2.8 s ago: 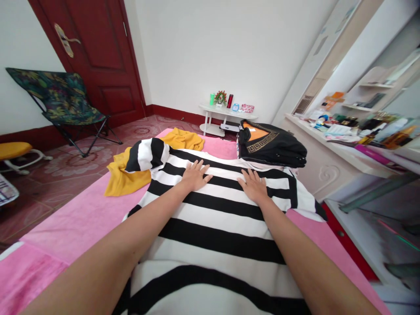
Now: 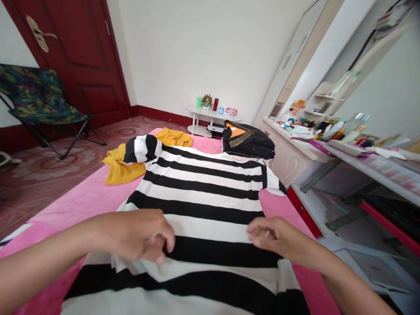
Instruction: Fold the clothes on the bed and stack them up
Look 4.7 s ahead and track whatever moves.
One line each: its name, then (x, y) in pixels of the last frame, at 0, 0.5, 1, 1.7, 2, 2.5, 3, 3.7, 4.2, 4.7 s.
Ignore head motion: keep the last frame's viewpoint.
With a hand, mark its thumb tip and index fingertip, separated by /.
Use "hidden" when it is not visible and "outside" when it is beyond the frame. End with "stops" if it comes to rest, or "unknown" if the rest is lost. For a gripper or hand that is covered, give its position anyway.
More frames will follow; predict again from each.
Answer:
black and white striped shirt: (200, 223) (200, 223) (192, 202) (191, 213) (185, 216) (190, 212) (212, 200) (209, 190) (209, 188) (207, 198)
left hand: (177, 248)/(183, 245) (188, 187)/(190, 176) (140, 148)/(132, 146) (143, 193)/(144, 183) (125, 224)/(124, 220) (161, 204)/(157, 199) (222, 255)/(211, 251) (202, 186)/(201, 181) (204, 188)/(203, 181) (207, 192)/(207, 186)
right hand: (252, 243)/(245, 238) (210, 183)/(211, 174) (213, 182)/(211, 176) (230, 172)/(230, 169) (196, 178)/(191, 164) (211, 147)/(208, 145) (225, 169)/(223, 167) (212, 155)/(209, 151) (208, 153)/(209, 153) (186, 159)/(190, 157)

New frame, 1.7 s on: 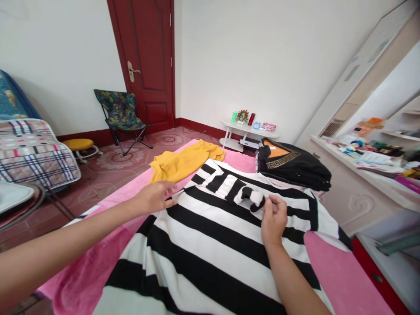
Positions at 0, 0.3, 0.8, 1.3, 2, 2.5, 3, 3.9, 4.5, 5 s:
black and white striped shirt: (220, 238) (215, 243) (222, 242) (244, 229) (240, 215) (240, 211) (236, 222) (227, 215) (230, 215) (237, 222)
left hand: (177, 202)/(178, 191) (158, 230)/(157, 224) (195, 225)/(190, 215) (253, 311)/(239, 298) (231, 207)/(231, 201) (234, 210)/(234, 201) (238, 216)/(237, 208) (205, 189)/(206, 180) (198, 212)/(208, 203) (176, 242)/(196, 242)
right hand: (268, 200)/(268, 196) (227, 197)/(223, 181) (247, 166)/(243, 164) (260, 193)/(257, 190) (246, 174)/(243, 169) (241, 171)/(242, 170) (217, 173)/(222, 172) (216, 172)/(217, 166) (228, 260)/(223, 228) outside/(275, 312)

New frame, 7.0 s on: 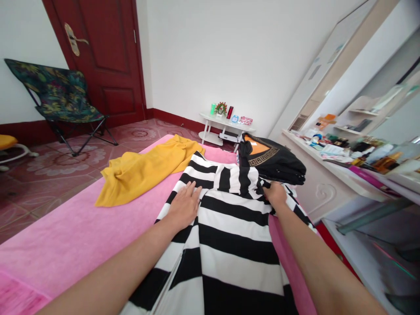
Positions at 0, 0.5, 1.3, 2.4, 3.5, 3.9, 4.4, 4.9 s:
black and white striped shirt: (220, 227) (221, 231) (223, 232) (199, 287) (229, 228) (229, 232) (230, 252) (217, 233)
left hand: (198, 199)/(201, 188) (198, 200)/(202, 189) (198, 200)/(202, 189) (166, 173)/(180, 171) (207, 166)/(204, 162) (210, 173)/(209, 165) (209, 216)/(206, 196) (210, 214)/(207, 195)
right hand: (264, 187)/(268, 188) (254, 184)/(256, 187) (237, 198)/(245, 195) (175, 238)/(184, 237) outside/(142, 301) outside (222, 237)/(216, 237) (305, 209)/(305, 214)

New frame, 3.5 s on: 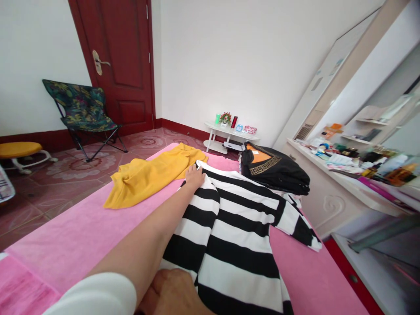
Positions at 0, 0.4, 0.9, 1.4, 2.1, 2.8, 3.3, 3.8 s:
black and white striped shirt: (226, 234) (227, 238) (226, 257) (217, 241) (212, 258) (210, 275) (196, 251) (199, 223)
left hand: (209, 173)/(206, 169) (212, 179)/(211, 172) (208, 222)/(206, 202) (209, 220)/(208, 201) (205, 225)/(219, 214) (207, 182)/(214, 185) (194, 152)/(195, 156) (241, 203)/(240, 190)
right hand: outside/(139, 301) outside (218, 241)/(213, 241) (308, 219)/(308, 225) outside/(229, 299) outside/(281, 303) outside (177, 286)/(187, 240)

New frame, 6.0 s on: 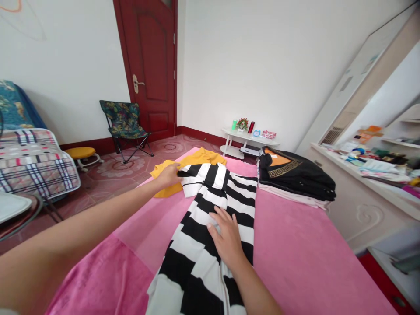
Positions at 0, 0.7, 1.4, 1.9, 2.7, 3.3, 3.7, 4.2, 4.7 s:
black and white striped shirt: (207, 227) (219, 230) (219, 233) (219, 237) (221, 234) (221, 234) (221, 234) (215, 242) (226, 226)
left hand: (183, 179)/(183, 169) (206, 212)/(213, 211) (222, 288)/(241, 293) outside (234, 205)/(230, 190) (233, 208)/(229, 191) (195, 232)/(208, 218) (171, 271)/(189, 265) (204, 215)/(204, 221)
right hand: (211, 223)/(208, 215) (270, 212)/(255, 204) (237, 214)/(238, 203) (242, 209)/(244, 199) unknown

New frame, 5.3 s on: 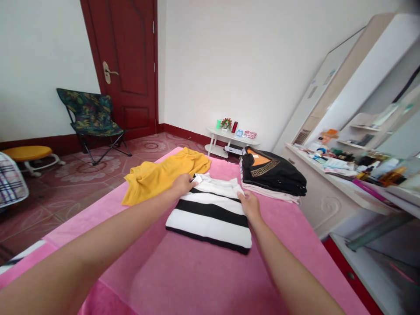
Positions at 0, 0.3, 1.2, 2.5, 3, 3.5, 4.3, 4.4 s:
black and white striped shirt: (211, 213) (212, 219) (213, 210) (225, 217) (225, 214) (246, 219) (242, 212) (239, 209)
left hand: (196, 182)/(193, 183) (223, 199)/(225, 189) (212, 172)/(203, 162) (227, 205)/(226, 192) (211, 197)/(199, 197) (256, 217)/(255, 209) (211, 193)/(213, 194) (212, 194)/(214, 195)
right hand: (240, 193)/(240, 195) (221, 187)/(224, 179) (235, 183)/(243, 180) (232, 202)/(236, 192) (246, 205)/(258, 202) unknown

